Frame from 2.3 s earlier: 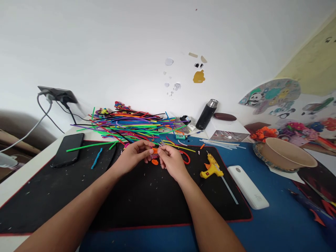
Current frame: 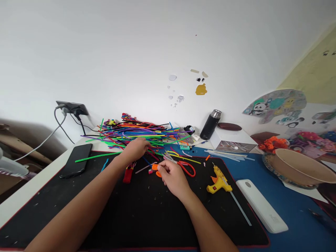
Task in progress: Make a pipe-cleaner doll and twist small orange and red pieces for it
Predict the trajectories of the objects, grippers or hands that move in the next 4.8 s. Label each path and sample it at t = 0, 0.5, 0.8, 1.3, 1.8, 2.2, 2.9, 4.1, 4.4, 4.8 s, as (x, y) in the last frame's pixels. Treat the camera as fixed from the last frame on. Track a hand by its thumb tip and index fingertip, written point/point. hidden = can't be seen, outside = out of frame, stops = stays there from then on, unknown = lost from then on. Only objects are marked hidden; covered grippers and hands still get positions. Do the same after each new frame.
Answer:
long red pipe cleaner: hidden hidden hidden hidden hidden hidden (143, 177) (156, 186) (160, 195) (155, 196)
small orange pipe-cleaner piece: (155, 167) (155, 168) (155, 167) (152, 170) (153, 170) (152, 170) (159, 162) (165, 149) (169, 151) (169, 151)
left hand: (146, 146)/(150, 148) (148, 147)/(150, 150) (148, 143)/(150, 145) (148, 134)/(153, 134) (160, 151)/(163, 154) (160, 145)/(163, 146) (155, 140)/(150, 143) (169, 148)/(162, 150) (171, 151)/(166, 151) (171, 151)/(165, 151)
right hand: (159, 167)/(157, 170) (158, 167)/(156, 170) (158, 167)/(157, 171) (157, 168)/(155, 172) (156, 169)/(155, 174) (157, 170)/(155, 173) (161, 161)/(160, 166) (162, 158)/(162, 164) (163, 157)/(163, 166) (161, 159)/(163, 168)

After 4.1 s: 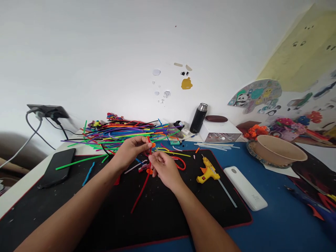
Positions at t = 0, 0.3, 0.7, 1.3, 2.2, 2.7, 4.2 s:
long red pipe cleaner: (144, 183) (149, 192) (144, 193) (151, 196) (161, 202) (161, 204) (147, 198)
right hand: (149, 155)/(151, 161) (151, 154)/(152, 163) (149, 156)/(152, 165) (151, 153)/(152, 163) (151, 154)/(150, 166) (155, 152)/(151, 161) (154, 157)/(157, 167)

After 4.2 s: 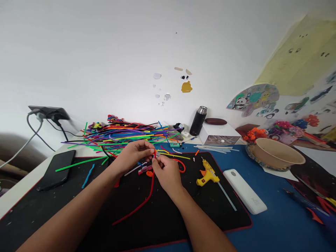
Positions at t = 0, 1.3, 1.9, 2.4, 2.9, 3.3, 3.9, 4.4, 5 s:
long red pipe cleaner: (147, 200) (138, 192) (139, 202) (139, 194) (123, 186) (120, 192) (172, 208) (185, 216) (184, 217)
small orange pipe-cleaner piece: (154, 152) (154, 153) (155, 164) (156, 172) stops
yellow hot glue gun: (208, 174) (208, 174) (208, 174) (208, 174) (208, 174) (208, 174) (208, 174) (216, 173) (202, 164)
left hand: (157, 150)/(154, 151) (156, 150)/(154, 149) (155, 171)/(156, 176) (157, 153)/(155, 159) (156, 157)/(158, 151) (159, 157)/(158, 158) (204, 184)/(200, 186) (213, 188)/(213, 194) (199, 180)/(195, 185)
right hand: (154, 159)/(157, 169) (153, 154)/(155, 162) (154, 154)/(154, 162) (158, 152)/(157, 158) (158, 151)/(157, 156) (176, 170)/(177, 175) (211, 178)/(206, 184) (214, 176)/(208, 184) (193, 164)/(185, 165)

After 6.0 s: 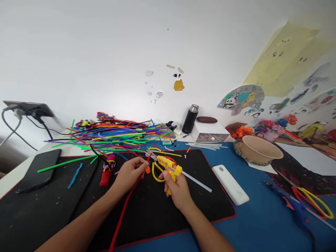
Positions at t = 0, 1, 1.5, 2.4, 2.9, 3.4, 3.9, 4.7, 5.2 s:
yellow hot glue gun: (170, 167) (168, 169) (167, 169) (166, 171) (166, 171) (167, 170) (171, 168) (199, 170) (199, 173)
right hand: (164, 170)/(160, 178) (162, 172)/(162, 185) (160, 173)/(162, 187) (159, 175)/(163, 191) (160, 175)/(163, 191) (160, 174)/(164, 190) (164, 171)/(163, 182) (199, 160)/(186, 166) (200, 170)/(190, 181)

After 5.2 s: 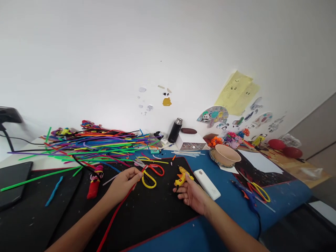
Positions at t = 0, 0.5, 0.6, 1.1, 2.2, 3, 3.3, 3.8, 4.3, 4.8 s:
long red pipe cleaner: (117, 211) (106, 212) (109, 211) (110, 206) (121, 211) (137, 211) (138, 212) (137, 214) (137, 215) (132, 217)
small orange pipe-cleaner piece: (138, 178) (138, 178) (138, 178) (138, 178) (138, 178) (138, 178) (138, 178) (138, 178) (139, 172) (140, 171)
left hand: (144, 172)/(139, 181) (145, 174)/(138, 185) (145, 174)/(138, 185) (141, 172)/(137, 181) (144, 179)/(143, 188) (133, 171)/(134, 172) (131, 176)/(135, 174) (136, 176)/(139, 177) (139, 172)/(136, 175) (142, 170)/(141, 169)
right hand: (184, 174)/(176, 185) (164, 182)/(162, 190) (154, 179)/(152, 185) (142, 172)/(140, 174) (145, 172)/(143, 177) (150, 170)/(149, 175) (149, 171)/(148, 176) (148, 173)/(146, 177) (146, 174)/(145, 179) (141, 177)/(143, 183)

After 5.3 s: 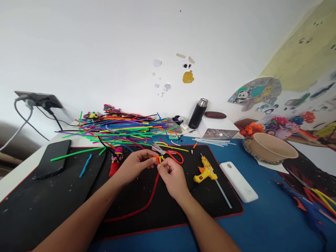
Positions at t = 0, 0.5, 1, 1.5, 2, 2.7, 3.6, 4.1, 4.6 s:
long red pipe cleaner: (148, 204) (148, 204) (148, 205) (148, 206) (147, 206) (145, 206) (141, 207) (140, 206) (132, 202)
small orange pipe-cleaner piece: (157, 160) (157, 161) (158, 162) (158, 162) (155, 163) (152, 162) (150, 164) (148, 163) (147, 176)
left hand: (158, 159)/(158, 158) (159, 160)/(159, 158) (160, 160)/(159, 160) (160, 159)/(158, 162) (158, 159)/(156, 163) (156, 158)/(155, 156) (153, 158)/(153, 155) (151, 159)/(152, 154) (155, 170)/(155, 166)
right hand: (158, 166)/(161, 171) (158, 166)/(162, 172) (158, 167)/(162, 172) (158, 168)/(161, 173) (157, 167)/(159, 172) (155, 167)/(156, 172) (153, 168)/(154, 173) (147, 178)/(148, 179) (149, 175)/(148, 176)

